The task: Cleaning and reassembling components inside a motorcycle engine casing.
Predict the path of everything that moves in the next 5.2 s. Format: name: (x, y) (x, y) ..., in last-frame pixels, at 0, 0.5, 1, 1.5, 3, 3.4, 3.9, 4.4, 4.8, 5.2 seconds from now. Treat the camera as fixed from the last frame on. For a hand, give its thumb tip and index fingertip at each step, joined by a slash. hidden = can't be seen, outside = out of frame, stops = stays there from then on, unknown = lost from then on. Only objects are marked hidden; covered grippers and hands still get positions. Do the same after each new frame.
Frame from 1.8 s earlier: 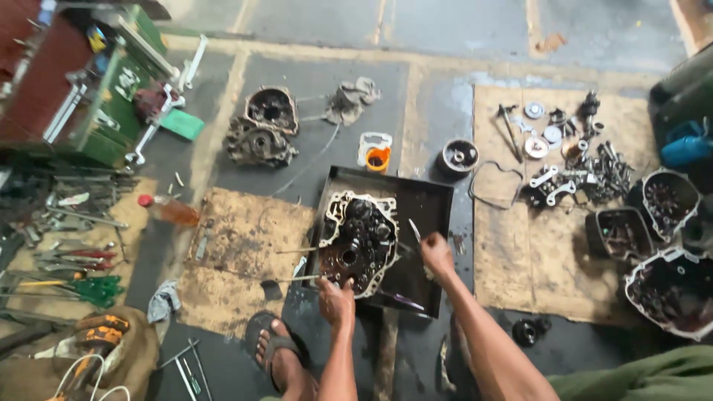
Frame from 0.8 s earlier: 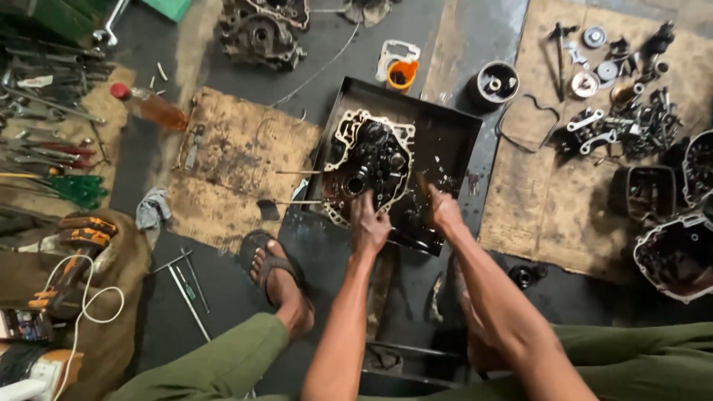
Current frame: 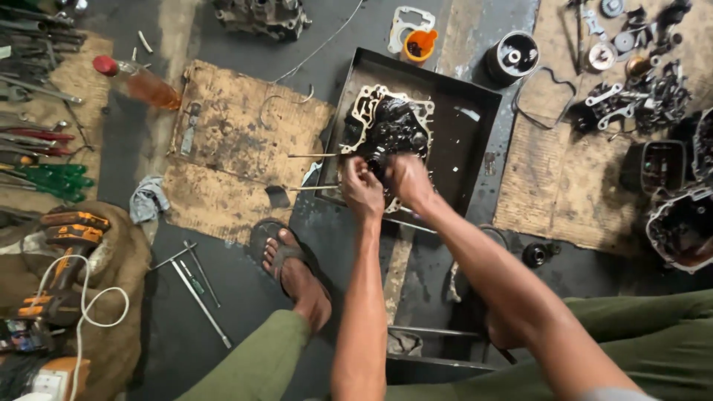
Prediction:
wooden-handled cleaning brush: (390, 175) (379, 179) (386, 158) (381, 181) (378, 190) (380, 195) (381, 175) (389, 167) (362, 164) (365, 159)
left hand: (363, 172)/(359, 161) (363, 172)/(330, 155) (371, 186)/(330, 156) (373, 184)/(332, 155) (350, 169)/(335, 172) (352, 173)/(340, 173) (352, 176)/(340, 175) (352, 177)/(338, 176) (352, 180)/(342, 176) (353, 183)/(340, 177)
right hand: (391, 168)/(392, 164) (387, 167)/(385, 157) (387, 165)/(387, 157) (384, 174)/(385, 170) (378, 188)/(372, 180) (382, 188)/(372, 180) (375, 180)/(375, 179) (371, 174)/(374, 174) (361, 165)/(360, 159) (365, 167)/(363, 157)

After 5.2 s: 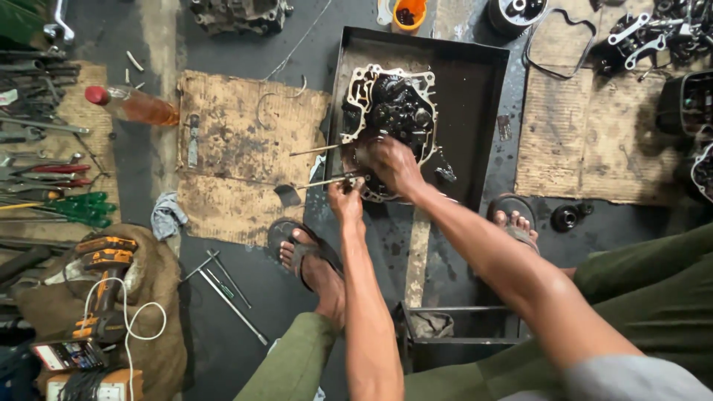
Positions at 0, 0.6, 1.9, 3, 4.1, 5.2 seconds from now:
wooden-handled cleaning brush: (371, 156) (372, 150) (461, 130) (416, 142) (365, 189) (371, 185)
left hand: (363, 180)/(350, 175) (365, 184)/(351, 180) (354, 178)/(322, 179) (342, 180)/(316, 164) (343, 189)/(343, 167) (344, 189)/(346, 170)
right hand: (372, 164)/(369, 155) (374, 160)/(371, 148) (458, 129)/(460, 125) (405, 147)/(402, 141) (371, 170)/(361, 156) (384, 171)/(372, 157)

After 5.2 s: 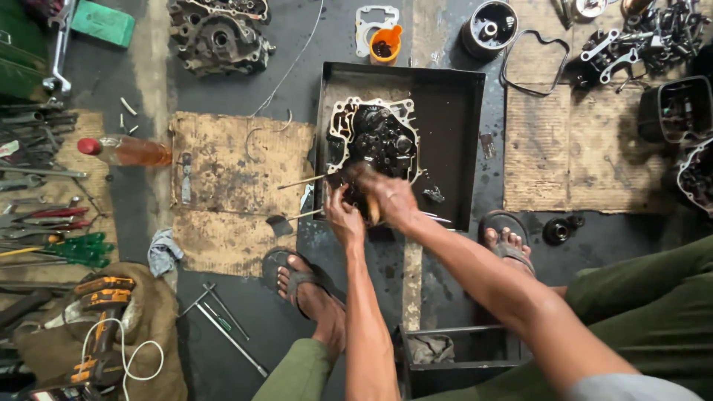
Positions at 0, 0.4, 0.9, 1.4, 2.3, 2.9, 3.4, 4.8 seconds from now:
wooden-handled cleaning brush: (370, 198) (363, 208) (379, 186) (361, 213) (371, 183) (367, 201) (443, 134) (369, 182)
left hand: (344, 205)/(344, 186) (343, 205)/(332, 183) (341, 205)/(324, 182) (340, 204)/(325, 182) (337, 206)/(319, 184) (342, 200)/(338, 180) (361, 199)/(355, 181) (350, 197)/(347, 185)
right hand: (381, 183)/(369, 171) (368, 194)/(355, 182) (377, 185)/(366, 173) (367, 194)/(354, 182) (370, 186)/(355, 171) (379, 194)/(369, 170) (427, 147)/(432, 145) (363, 182)/(372, 186)

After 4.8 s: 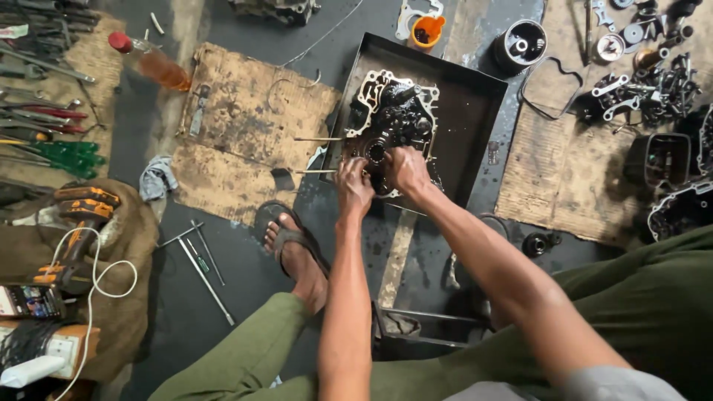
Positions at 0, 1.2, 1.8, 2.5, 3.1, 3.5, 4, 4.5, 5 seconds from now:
wooden-handled cleaning brush: (389, 163) (391, 161) (472, 143) (466, 138) (422, 168) (450, 142) (446, 161) stops
left hand: (367, 172)/(367, 159) (370, 178)/(369, 166) (414, 151)/(398, 126) (397, 147)/(396, 125) (409, 142)/(399, 123) (405, 145)/(399, 120) (395, 150)/(395, 123) (402, 148)/(395, 124) (410, 149)/(402, 118)
right hand: (383, 161)/(390, 167) (396, 165)/(389, 150) (469, 149)/(463, 144) (444, 138)/(439, 132) (417, 138)/(411, 129) (429, 139)/(429, 134) (448, 165)/(446, 160) stops

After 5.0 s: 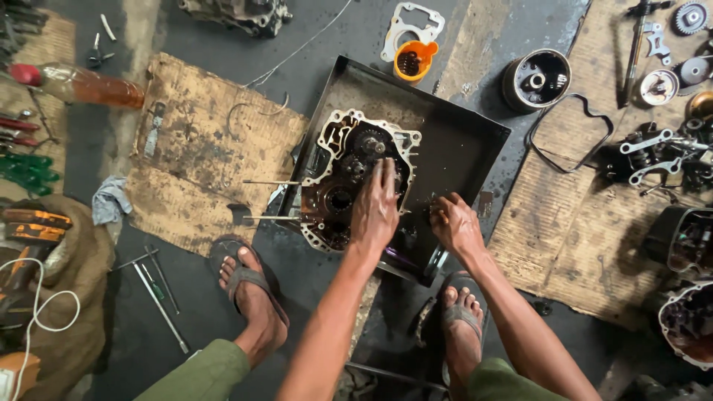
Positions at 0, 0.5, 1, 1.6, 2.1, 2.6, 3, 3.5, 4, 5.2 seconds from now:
wooden-handled cleaning brush: (437, 209) (434, 210) (429, 229) (446, 190) (432, 175) (425, 182) (416, 207) (461, 137) (432, 122) (463, 240)
left hand: (394, 199)/(388, 163) (390, 192)/(385, 166) (397, 191)/(383, 166) (392, 198)/(388, 168) (389, 210)/(381, 178) (383, 212)/(370, 181) (384, 229)/(365, 190) (404, 200)/(389, 166) (412, 189)/(395, 155) (406, 207)/(404, 173)
right hand: (436, 216)/(435, 207) (435, 215)/(433, 205) (438, 217)/(440, 194) (409, 184)/(408, 179) (406, 180)/(400, 173) (410, 190)/(411, 181) (421, 210)/(417, 190) (441, 152)/(440, 142) (416, 128)/(426, 125) (460, 235)/(465, 228)

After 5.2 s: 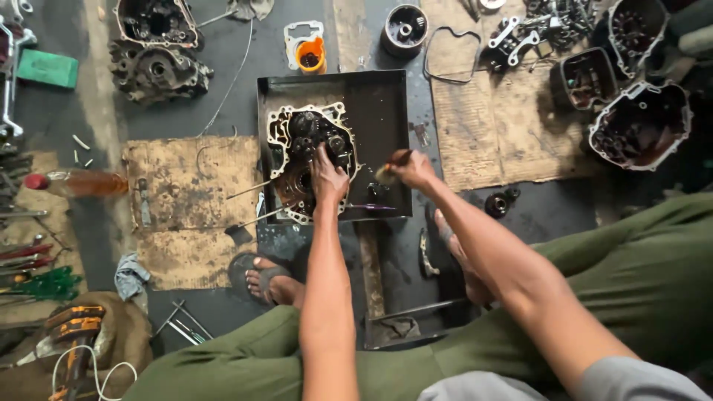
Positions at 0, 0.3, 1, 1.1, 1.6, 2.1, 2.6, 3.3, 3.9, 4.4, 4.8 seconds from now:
wooden-handled cleaning brush: (393, 166) (399, 168) (352, 175) stops
left hand: (340, 168)/(322, 142) (344, 168)/(321, 146) (328, 179)/(307, 154) (325, 187)/(304, 162) (319, 178)/(288, 158) (308, 171)/(274, 159) (301, 173)/(276, 165) (301, 179)/(274, 167) (308, 185)/(278, 167) (291, 191)/(270, 179) (290, 193)/(264, 181)
right hand: (391, 165)/(392, 159) (402, 185)/(398, 177) (377, 196)/(372, 191) (365, 200)/(368, 190) (338, 155)/(335, 151) (319, 153)/(286, 156) (304, 155)/(280, 153) (306, 163)/(285, 158) (302, 161)/(279, 161) (293, 167)/(282, 164) (295, 171)/(274, 167)

